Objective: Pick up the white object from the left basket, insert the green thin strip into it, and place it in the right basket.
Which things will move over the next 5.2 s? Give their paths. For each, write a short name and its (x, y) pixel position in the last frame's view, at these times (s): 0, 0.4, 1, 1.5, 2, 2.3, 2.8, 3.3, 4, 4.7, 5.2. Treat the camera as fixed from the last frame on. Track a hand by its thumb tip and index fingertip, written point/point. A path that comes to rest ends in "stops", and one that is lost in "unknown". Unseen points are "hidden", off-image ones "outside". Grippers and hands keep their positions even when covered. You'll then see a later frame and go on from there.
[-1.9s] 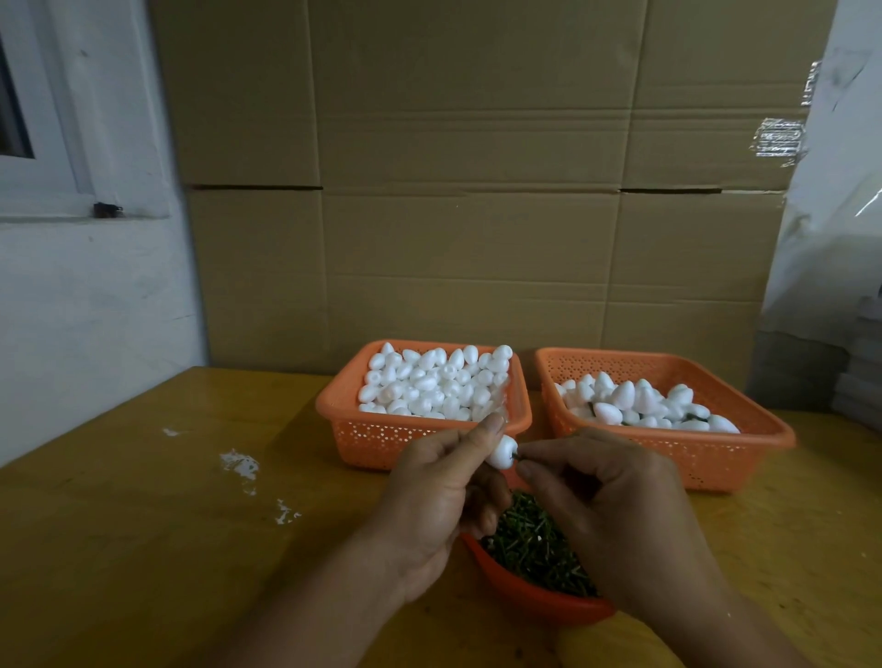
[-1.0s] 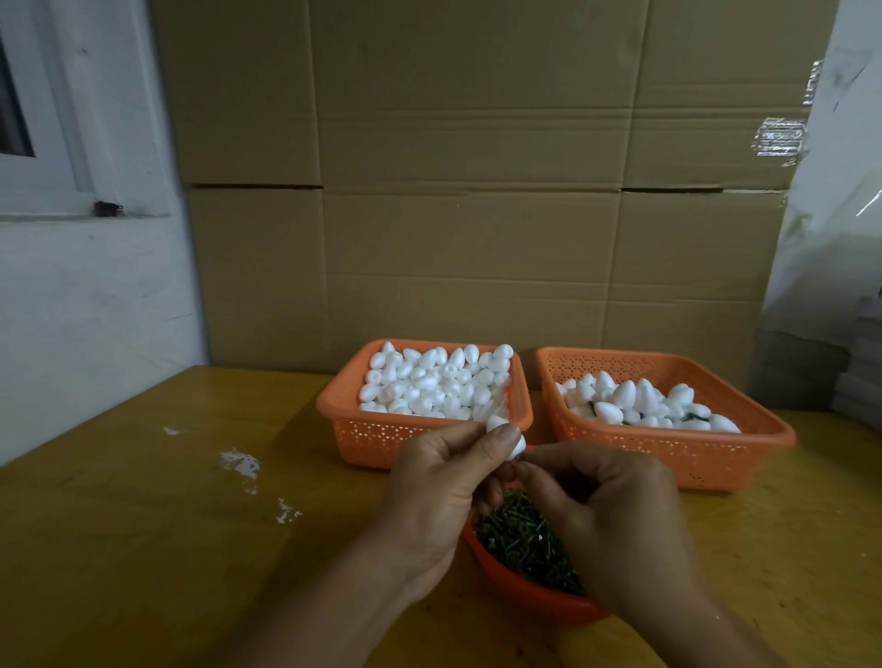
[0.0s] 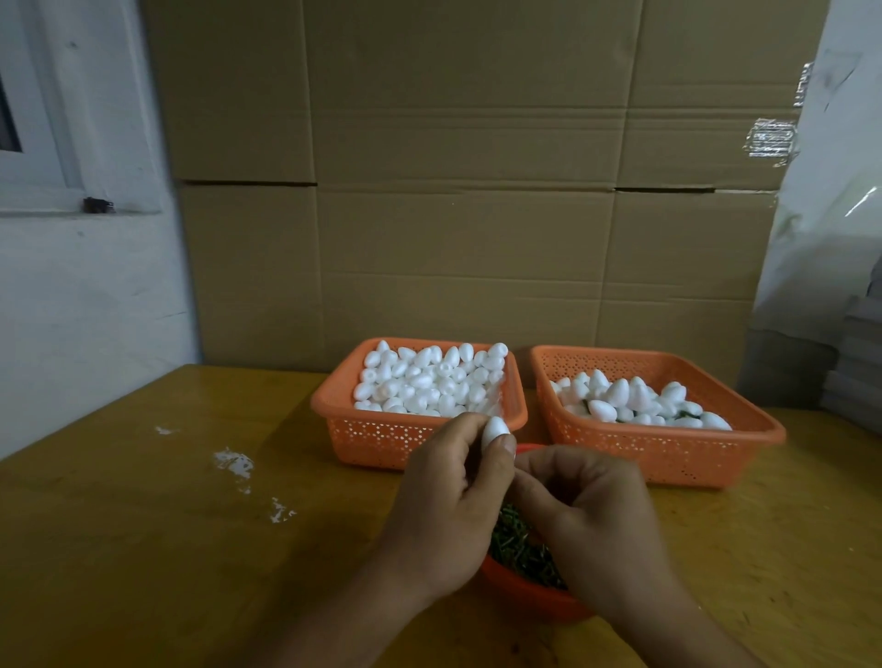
white foam bud: (496, 434) (517, 413) (654, 374) (657, 390) stops
white foam bud: hidden hidden hidden hidden hidden hidden hidden hidden (488, 382) (522, 452) (515, 440)
left hand: (516, 433)/(514, 473) (527, 434)/(543, 426) (542, 473)/(537, 485) (544, 479)/(533, 490) (503, 448)/(473, 489) (433, 375)/(440, 384) (408, 403)/(402, 398) (413, 408)/(408, 389) (488, 387)/(488, 376) (520, 450)/(546, 435) (513, 443)/(534, 437)
right hand: (501, 471)/(495, 488) (521, 443)/(512, 456) (658, 380)/(659, 398) (680, 393)/(681, 419) (613, 422)/(586, 406) (564, 464)/(548, 442) (564, 469)/(552, 461) (561, 470)/(549, 464) (554, 483)/(546, 458) (530, 513)/(539, 515) (542, 534)/(556, 534)

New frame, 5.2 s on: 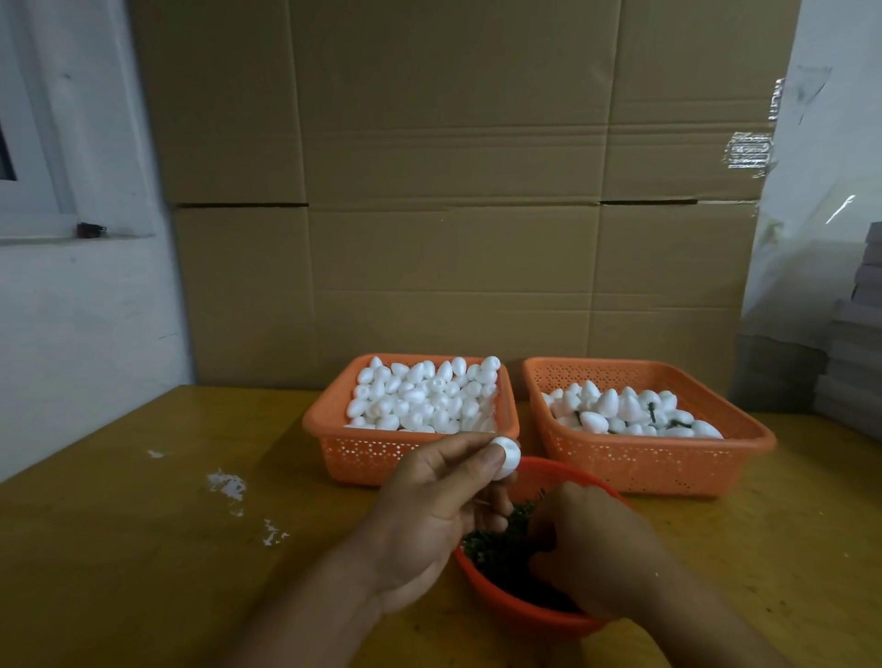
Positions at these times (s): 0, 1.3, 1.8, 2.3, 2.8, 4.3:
white foam bud: (503, 456) (486, 453) (492, 460) (497, 462) (492, 452) (620, 375)
left hand: (500, 459)/(522, 452) (478, 435)/(499, 464) (484, 435)/(504, 471) (518, 461)/(513, 466) (507, 451)/(512, 472) (509, 462)/(521, 489)
right hand: (536, 550)/(550, 549) (522, 468)/(516, 467) (512, 482)/(509, 463) (512, 490)/(508, 481) (501, 489)/(491, 490) (626, 390)/(617, 399)

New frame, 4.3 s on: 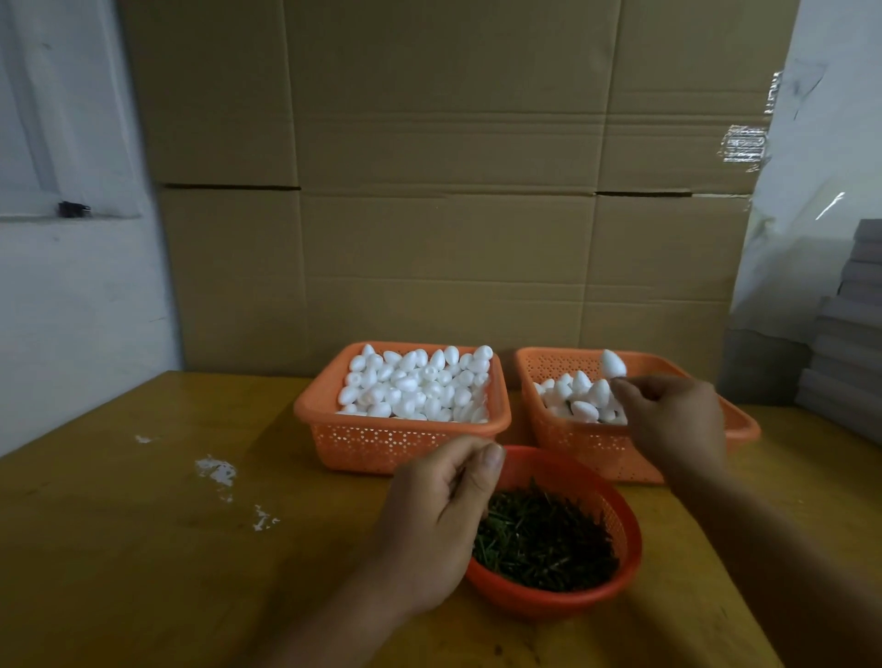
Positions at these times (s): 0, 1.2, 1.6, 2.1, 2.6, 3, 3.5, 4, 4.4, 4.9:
white foam bud: (612, 365) hidden (653, 395) stops
white foam bud: hidden hidden hidden hidden hidden hidden hidden (452, 373) (463, 370) (496, 428)
left hand: (502, 448)/(513, 475) (492, 446)/(472, 496) (404, 358)/(411, 366) (421, 415)/(422, 407) (435, 420)/(423, 411) (435, 427)/(426, 417) (439, 424)/(425, 403) (448, 369)/(460, 371) (460, 375)/(475, 366) (505, 436)/(527, 419)
right hand: (617, 380)/(608, 389) (626, 398)/(595, 368) (552, 469)/(529, 440) (539, 475)/(522, 449) (533, 480)/(520, 454) (536, 481)/(519, 457) (531, 484)/(515, 460) (529, 484)/(513, 460) (526, 486)/(512, 461) (517, 512)/(519, 508)

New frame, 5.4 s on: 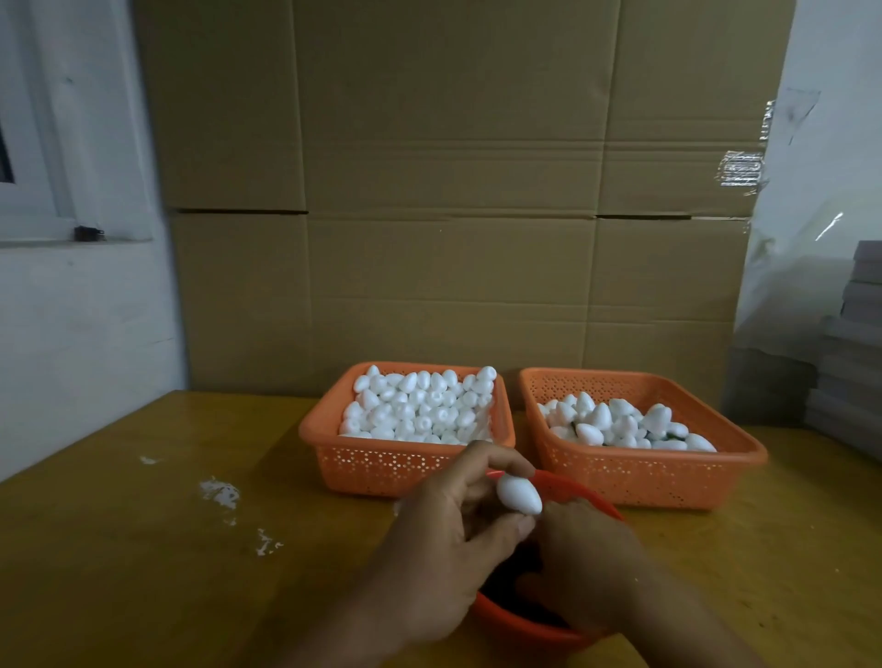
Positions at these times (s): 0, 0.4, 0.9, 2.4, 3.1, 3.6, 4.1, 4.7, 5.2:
white foam bud: (518, 494) (494, 469) (482, 475) (487, 489) (497, 470) (497, 465) (494, 466) (487, 468) (602, 393)
left hand: (531, 517)/(539, 477) (503, 462)/(513, 461) (475, 457)/(491, 465) (494, 458)/(494, 488) (499, 479)/(513, 467) (509, 475)/(517, 484) (512, 475)/(520, 483) (503, 469)/(502, 499) (535, 512)/(527, 459)
right hand: (505, 560)/(510, 526) (513, 564)/(527, 552) (521, 504)/(539, 525) (502, 506)/(502, 486) (506, 500)/(509, 497) (500, 500)/(496, 503) (497, 497)/(499, 508) (493, 496)/(483, 504) (607, 411)/(599, 413)

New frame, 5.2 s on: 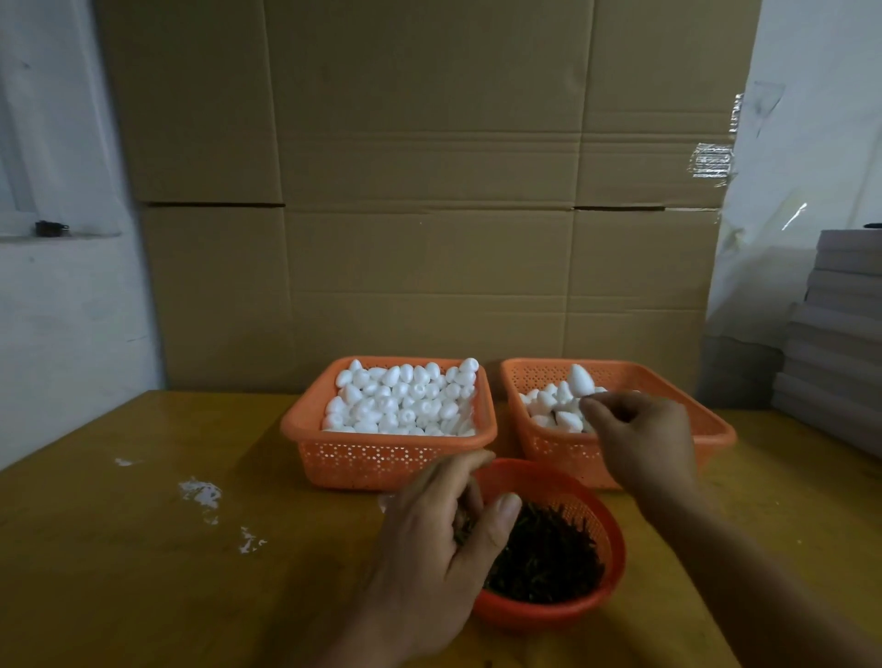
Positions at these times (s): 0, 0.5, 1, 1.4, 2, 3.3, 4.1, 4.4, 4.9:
white foam bud: (580, 381) (602, 391) hidden hidden hidden hidden hidden hidden hidden
white foam bud: hidden hidden hidden hidden hidden (419, 383) (486, 470) (492, 490) (473, 461)
left hand: (515, 498)/(508, 447) (524, 505)/(520, 473) (518, 499)/(485, 535) (460, 440)/(460, 475) (409, 430)/(405, 423) (433, 401)/(421, 380) (495, 475)/(518, 439) (497, 487)/(520, 477) (477, 454)/(481, 451)
right hand: (585, 399)/(577, 401) (601, 416)/(623, 416) (626, 388)/(605, 384) (583, 454)/(545, 434) (546, 484)/(524, 459) (534, 482)/(517, 459) (517, 526)/(528, 530) (498, 555)/(519, 542) (508, 525)/(522, 531)

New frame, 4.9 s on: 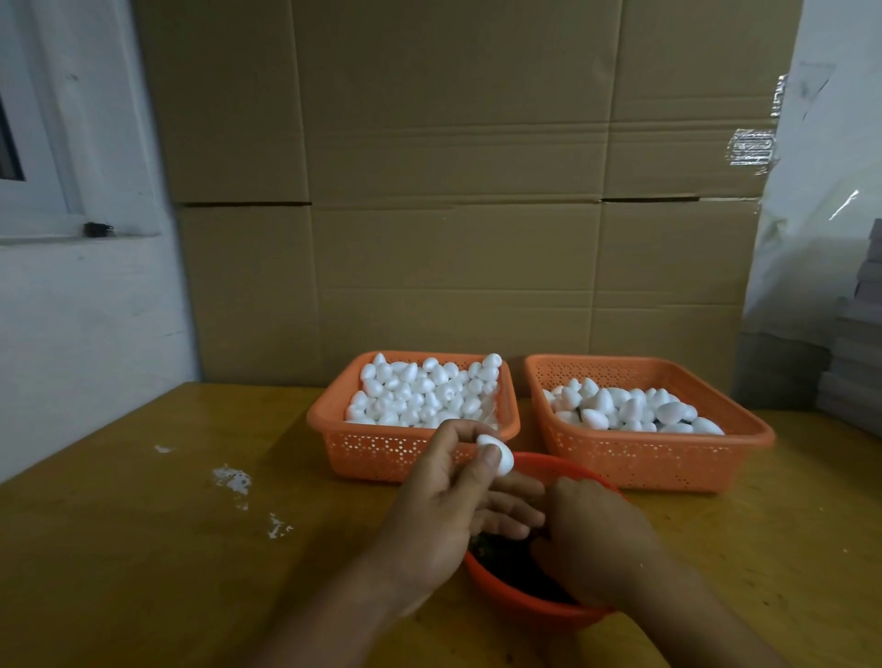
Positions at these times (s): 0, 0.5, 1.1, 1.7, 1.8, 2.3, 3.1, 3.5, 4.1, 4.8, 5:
white foam bud: (495, 455) (479, 456) (476, 456) (481, 466) (483, 466) (493, 472) (493, 450) (491, 448) (490, 447) (578, 384) (634, 368)
left hand: (498, 447)/(502, 445) (479, 431)/(497, 457) (479, 431)/(493, 457) (488, 436)/(494, 470) (488, 437)/(496, 471) (503, 449)/(506, 475) (507, 441)/(512, 473) (510, 448)/(507, 476) (512, 451)/(510, 478) (521, 467)/(538, 483) (536, 481)/(538, 511)
right hand: (530, 521)/(545, 527) (537, 464)/(524, 471) (515, 482)/(518, 490) (515, 495)/(512, 490) (517, 492)/(515, 490) (512, 501)/(509, 488) (502, 487)/(494, 485) (499, 490)/(497, 501) (493, 488)/(487, 494) (579, 406)/(572, 425) (635, 385)/(625, 391)

